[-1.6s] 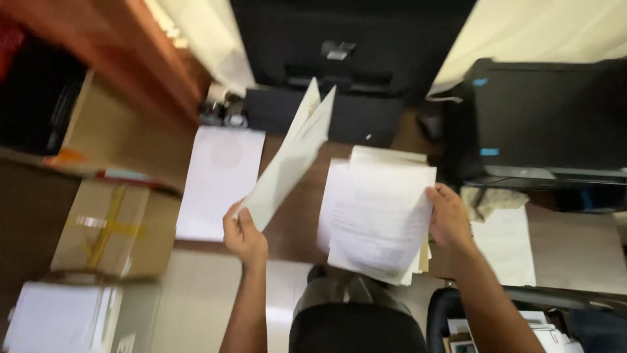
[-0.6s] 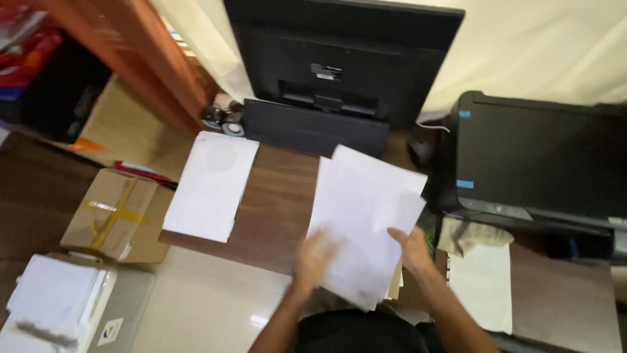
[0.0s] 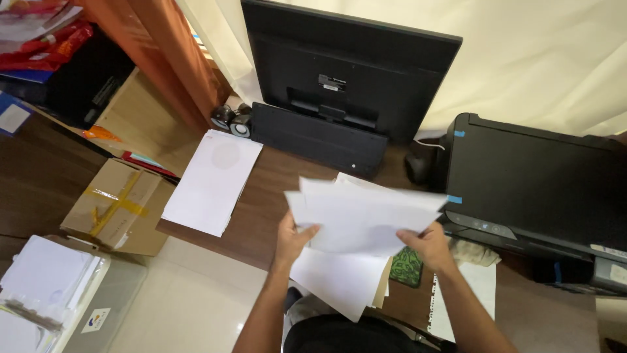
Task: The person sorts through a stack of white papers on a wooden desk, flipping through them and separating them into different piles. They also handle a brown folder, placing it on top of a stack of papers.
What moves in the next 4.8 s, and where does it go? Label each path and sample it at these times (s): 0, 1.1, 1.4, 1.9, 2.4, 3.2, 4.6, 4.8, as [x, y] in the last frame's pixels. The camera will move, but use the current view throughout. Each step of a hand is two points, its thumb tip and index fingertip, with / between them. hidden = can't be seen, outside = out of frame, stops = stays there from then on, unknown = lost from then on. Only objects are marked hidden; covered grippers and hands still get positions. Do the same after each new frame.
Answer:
bunch of white paper sheets: [364, 218] [354, 222] [297, 188] [210, 180] [202, 186] [211, 180] stops
bunch of white paper sheets: hidden hidden [345, 254] [345, 254] [345, 254] [349, 238] [345, 236] [341, 247]
left hand: [318, 225]/[312, 209] [316, 235]/[318, 228] [262, 205]/[251, 189] [181, 189]/[177, 177] [183, 187]/[174, 174] [334, 261]/[340, 244] [285, 229]/[295, 237] [299, 241]/[295, 236]
right hand: [399, 232]/[399, 224] [377, 233]/[373, 232] [334, 213]/[342, 198] [241, 196]/[248, 185] [245, 202]/[258, 193] [336, 298]/[344, 281] [334, 276]/[356, 284] [352, 271]/[356, 276]

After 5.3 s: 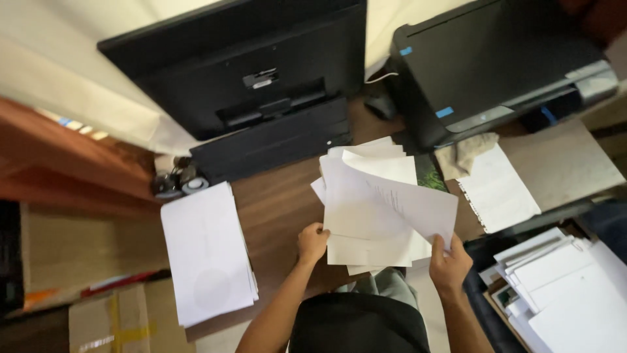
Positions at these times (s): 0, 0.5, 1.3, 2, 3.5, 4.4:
bunch of white paper sheets: [384, 208] [381, 204] [378, 198] [393, 216] [397, 197] [208, 254]
left hand: [328, 230]/[325, 227] [333, 236]/[333, 239] [333, 244]/[328, 241] [372, 245]/[364, 237] [364, 225]/[352, 216] [176, 285]/[157, 274]
right hand: [437, 234]/[444, 226] [386, 249]/[378, 243] [420, 213]/[431, 187] [420, 287]/[401, 266] [429, 197]/[424, 189] [243, 248]/[242, 240]

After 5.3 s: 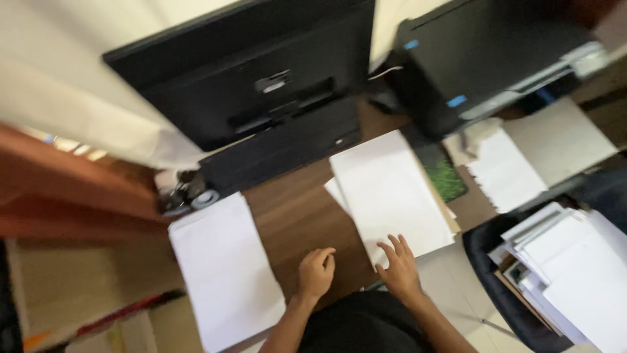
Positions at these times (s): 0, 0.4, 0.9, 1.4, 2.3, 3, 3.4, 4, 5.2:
printed white paper sheets: [390, 198] [390, 198] [405, 195] [444, 147] [416, 167] [411, 216] [396, 226] [301, 260] [223, 260]
left hand: [331, 256]/[332, 250] [381, 253]/[366, 253] [396, 239]/[398, 244] [380, 244]/[361, 237] [380, 221]/[383, 215] [362, 243]/[351, 242] [357, 244]/[354, 238] [269, 277]/[264, 267] [308, 253]/[308, 247]
right hand: [378, 264]/[380, 244] [404, 270]/[408, 244] [430, 246]/[419, 231] [499, 154]/[505, 130] [458, 198]/[445, 191] [473, 228]/[462, 230] [460, 246]/[442, 246] [337, 249]/[333, 249] [359, 255]/[357, 244]

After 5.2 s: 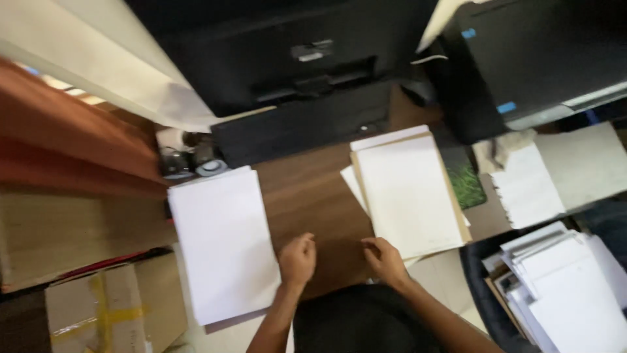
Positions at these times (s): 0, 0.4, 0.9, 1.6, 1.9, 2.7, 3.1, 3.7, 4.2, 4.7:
white sheet with handwriting: [408, 198] [408, 198] [401, 189] [416, 194] [424, 194] [415, 254] [287, 258] [237, 244] [229, 239] [226, 235]
left hand: [311, 241]/[311, 234] [396, 255]/[395, 236] [391, 255]/[393, 244] [413, 245]/[415, 244] [433, 245]/[436, 241] [372, 218]/[370, 203] [235, 239]/[222, 226] [192, 240]/[176, 225] [202, 229]/[178, 225] [347, 235]/[345, 230]
right hand: [363, 251]/[362, 239] [404, 256]/[406, 239] [410, 254]/[409, 234] [426, 253]/[418, 231] [442, 243]/[432, 237] [467, 202]/[450, 181] [337, 205]/[313, 222] [261, 208]/[264, 209] [270, 210]/[280, 196] [420, 224]/[432, 210]

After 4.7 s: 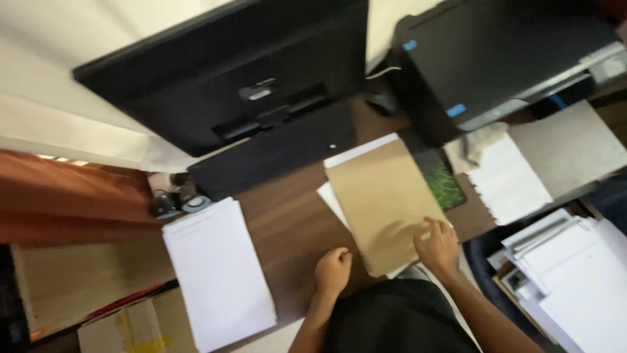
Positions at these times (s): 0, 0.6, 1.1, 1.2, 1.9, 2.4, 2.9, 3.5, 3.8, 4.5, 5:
brown paper folder: [387, 206] [390, 205] [444, 194] [429, 177] [408, 209] [460, 202] [380, 202] [255, 238] [233, 269] [225, 269] [222, 257]
left hand: [345, 252]/[343, 247] [367, 238]/[359, 229] [421, 250]/[433, 234] [391, 254]/[397, 237] [384, 243]/[368, 229] [383, 238]/[384, 241] [342, 246]/[342, 221] [199, 289]/[185, 292] [185, 280]/[168, 280] [191, 276]/[172, 278] [355, 251]/[351, 244]
right hand: [417, 231]/[427, 216] [433, 219]/[431, 215] [431, 189]/[413, 187] [423, 187]/[411, 178] [440, 187]/[442, 170] [500, 160]/[492, 160] [428, 171]/[417, 166] [302, 212]/[301, 211] [255, 237]/[256, 236] [264, 244]/[268, 224] [442, 202]/[441, 193]

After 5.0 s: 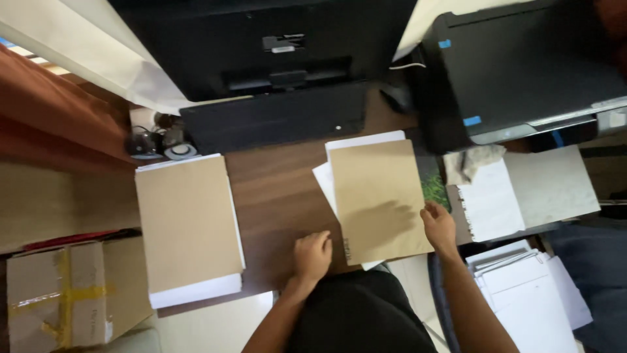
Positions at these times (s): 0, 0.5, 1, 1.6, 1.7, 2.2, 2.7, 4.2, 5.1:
brown paper folder: [380, 201] [386, 204] [381, 204] [409, 227] [416, 262] [310, 203] [239, 235] [197, 222] [197, 222]
left hand: [329, 240]/[328, 232] [362, 230]/[345, 218] [343, 225]/[338, 221] [347, 237]/[354, 233] [332, 239]/[342, 236] [250, 248]/[237, 237] [138, 254]/[144, 245] [303, 238]/[302, 230] [376, 237]/[357, 225]
right hand: [424, 210]/[425, 202] [422, 208]/[425, 198] [424, 210]/[419, 202] [446, 188]/[420, 197] [450, 176]/[413, 188] [365, 197]/[347, 217] [271, 199]/[260, 195] [408, 203]/[419, 192] [415, 205]/[418, 179]

